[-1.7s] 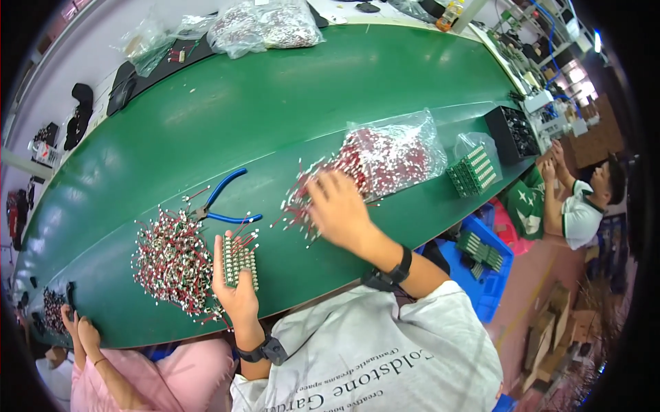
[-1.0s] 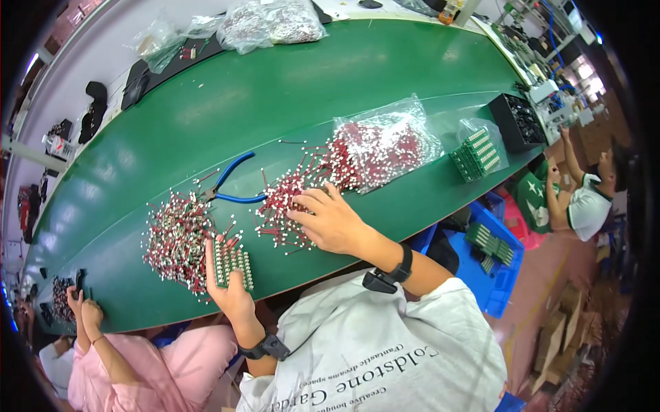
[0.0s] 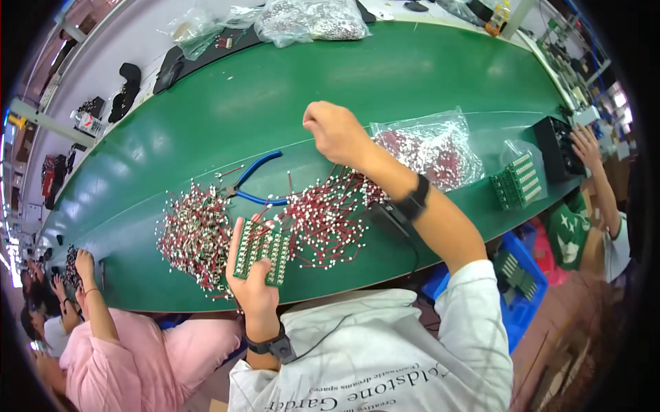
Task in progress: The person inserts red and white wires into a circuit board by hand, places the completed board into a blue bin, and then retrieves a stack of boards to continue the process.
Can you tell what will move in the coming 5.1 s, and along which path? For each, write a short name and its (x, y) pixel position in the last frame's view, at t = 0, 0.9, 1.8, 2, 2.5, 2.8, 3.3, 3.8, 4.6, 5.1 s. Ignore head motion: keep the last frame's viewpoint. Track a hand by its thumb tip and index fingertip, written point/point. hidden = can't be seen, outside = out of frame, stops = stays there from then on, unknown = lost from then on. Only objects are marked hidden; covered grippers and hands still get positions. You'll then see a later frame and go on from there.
green circuit board panel: (262, 253) (284, 257) (289, 252) (293, 259) (297, 274) (264, 287) (274, 275) (291, 235) (299, 239) (302, 242)
red wire with white connectors: hidden hidden hidden hidden hidden (276, 288) (301, 283) (324, 266) hidden hidden
red wire with white connectors: hidden hidden hidden hidden hidden hidden (341, 254) (322, 259) hidden hidden
left hand: (267, 263)/(243, 217) (297, 260)/(267, 229) (301, 261)/(276, 226) (305, 266)/(280, 233) (300, 279)/(281, 250) (269, 291)/(243, 262) (281, 276)/(257, 247) (301, 242)/(275, 210) (317, 240)/(285, 211) (316, 246)/(288, 213)
right hand: (308, 130)/(310, 129) (298, 275)/(299, 272) (304, 271)/(304, 269) (309, 279)/(311, 278) (330, 275)/(330, 273) (364, 240)/(360, 233) (345, 256)/(345, 253) (321, 264)/(321, 259) (314, 257)/(311, 249) (315, 259)/(311, 253)

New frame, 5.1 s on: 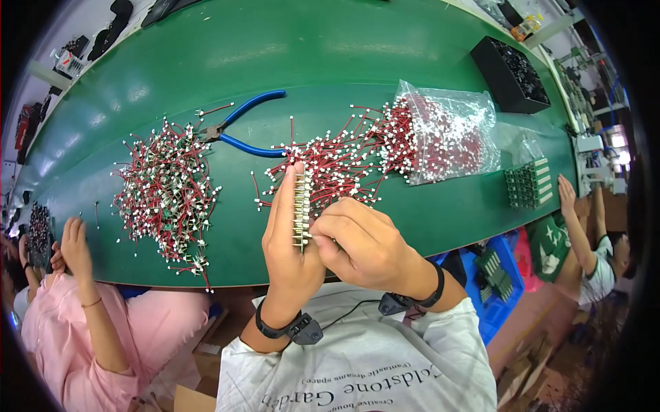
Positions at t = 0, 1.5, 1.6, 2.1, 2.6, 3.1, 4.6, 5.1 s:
green circuit board panel: (302, 209) (295, 219) (287, 220) (192, 258) (192, 257) (251, 204) (290, 205) (292, 210)
red wire with white connectors: hidden (306, 238) (297, 240) (221, 261) (218, 261) hidden hidden hidden
red wire with white connectors: hidden hidden hidden hidden (251, 173) (311, 213) hidden hidden
left hand: (319, 217)/(289, 168) (311, 222)/(278, 174) (302, 221)/(270, 176) (200, 252)/(165, 227) (199, 251)/(167, 226) (264, 209)/(227, 169) (306, 204)/(267, 162) (315, 208)/(271, 166)
right hand: (320, 234)/(319, 226) (310, 244)/(313, 236) (302, 245)/(303, 237) (254, 192)/(259, 176) (253, 174)/(256, 169) (312, 212)/(303, 202) (314, 241)/(314, 228) (315, 246)/(314, 234)

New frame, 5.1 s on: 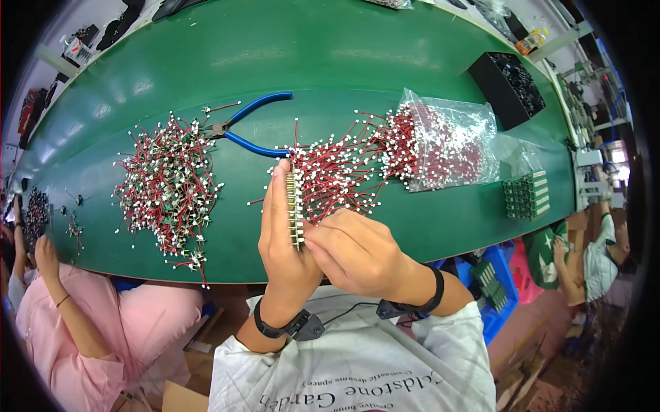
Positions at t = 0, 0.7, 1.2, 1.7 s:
green circuit board panel: (295, 209) (201, 244) (219, 242) (259, 229)
red wire with white connectors: hidden hidden (172, 265) (248, 263)
red wire with white connectors: hidden hidden (243, 164) (275, 195)
left hand: (317, 209)/(277, 164) (201, 249)/(187, 210) (221, 251)/(213, 207) (266, 244)/(247, 191)
right hand: (316, 245)/(315, 233) (277, 209)/(272, 199) (246, 170)/(243, 162) (285, 201)/(279, 193)

